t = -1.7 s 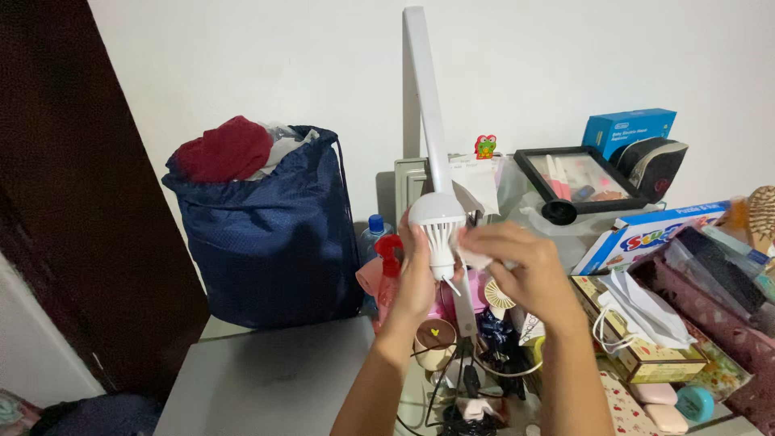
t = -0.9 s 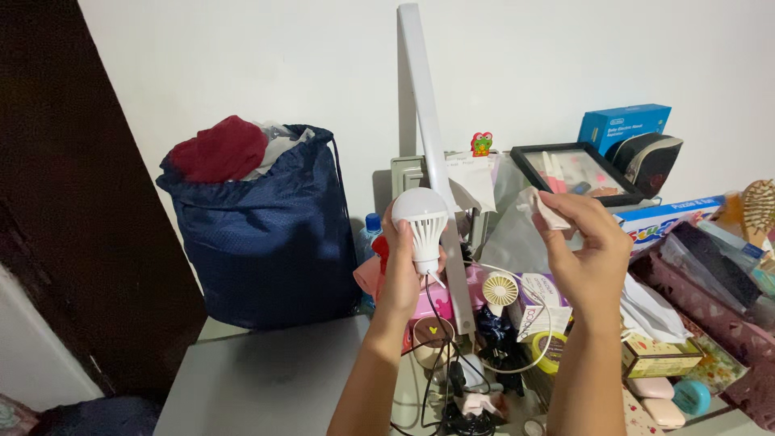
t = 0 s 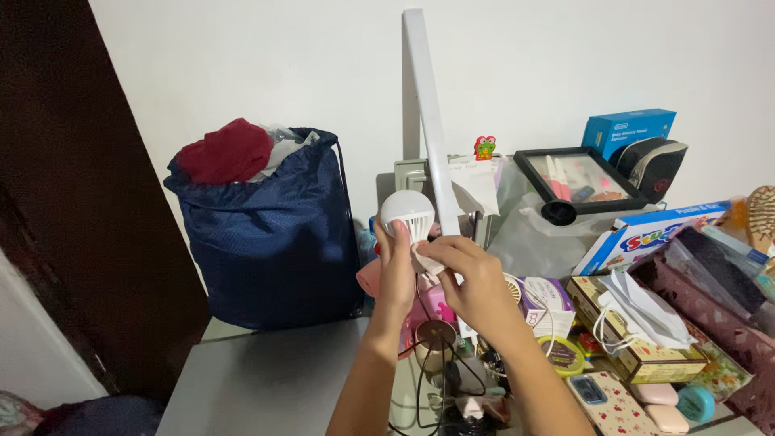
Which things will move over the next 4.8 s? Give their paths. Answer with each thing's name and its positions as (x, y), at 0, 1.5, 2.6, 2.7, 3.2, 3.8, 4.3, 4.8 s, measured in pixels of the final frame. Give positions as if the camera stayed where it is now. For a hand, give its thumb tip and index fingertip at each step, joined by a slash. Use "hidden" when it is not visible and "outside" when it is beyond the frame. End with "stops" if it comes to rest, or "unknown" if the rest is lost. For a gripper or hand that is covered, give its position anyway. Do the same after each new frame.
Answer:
white LED light bulb: (411, 223) (420, 226) (415, 223) (417, 224) (429, 225) (439, 228) stops
folded white wipe: (427, 258) (438, 249) (455, 264) (489, 240) (491, 224) (491, 234) (484, 241) (478, 245)
left hand: (395, 223)/(397, 208) (404, 227)/(403, 205) (402, 227)/(393, 202) (405, 229)/(396, 203) (425, 227)/(410, 199) (424, 231)/(432, 212) (427, 231)/(420, 208) (436, 233)/(419, 206)
right hand: (442, 272)/(424, 248) (453, 261)/(436, 235) (467, 264)/(450, 249) (499, 247)/(482, 228) (497, 229)/(489, 209) (493, 235)/(486, 215) (463, 246)/(468, 228) (462, 243)/(474, 231)

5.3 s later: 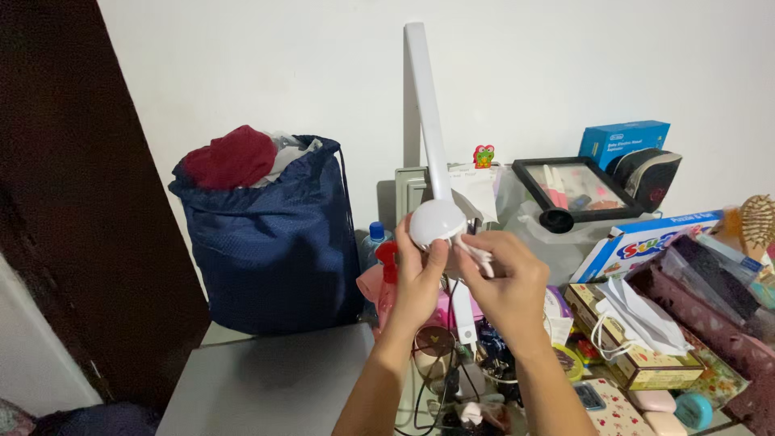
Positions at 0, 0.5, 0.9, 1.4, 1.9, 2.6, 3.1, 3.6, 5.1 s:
folded white wipe: (476, 253) (471, 266) (497, 257) (486, 254) (472, 269) (481, 254) (479, 263) (490, 258) (485, 265)
left hand: (439, 242)/(420, 211) (439, 240)/(414, 209) (436, 241)/(418, 211) (445, 245)/(419, 211) (432, 240)/(417, 211) (430, 240)/(413, 211) (428, 241)/(417, 212) (413, 239)/(415, 210) (415, 240)/(415, 212)
right hand: (461, 252)/(469, 236) (461, 270)/(462, 253) (479, 257)/(482, 249) (469, 253)/(472, 241) (463, 272)/(466, 258) (465, 253)/(467, 245) (460, 263)/(466, 257) (474, 260)/(474, 255) (468, 269)/(470, 265)

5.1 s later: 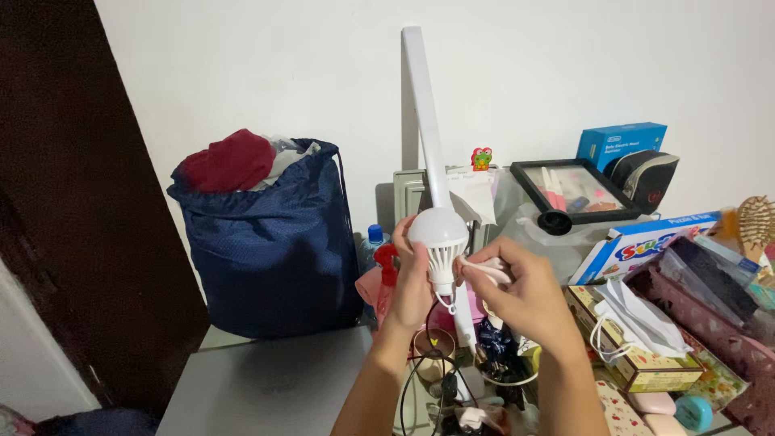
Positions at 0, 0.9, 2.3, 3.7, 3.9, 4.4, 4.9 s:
folded white wipe: (486, 268) (477, 283) (487, 268) (511, 267) (498, 268) (483, 268) (479, 269)
right hand: (469, 272)/(471, 268) (462, 286)/(465, 279) (467, 261)/(481, 259) (489, 270)/(493, 264) (478, 268)/(483, 264) (461, 265)/(467, 262) (460, 271)/(463, 264)

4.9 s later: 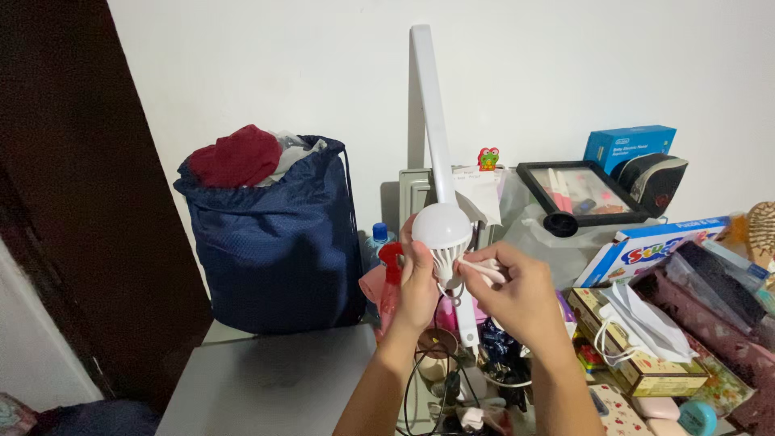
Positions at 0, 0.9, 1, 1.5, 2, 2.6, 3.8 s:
right hand: (465, 270)/(468, 263) (467, 264)/(472, 257) (469, 258)/(474, 251) (475, 265)/(481, 261) (474, 257)/(483, 249) (468, 261)/(473, 247) (470, 255)/(482, 241)

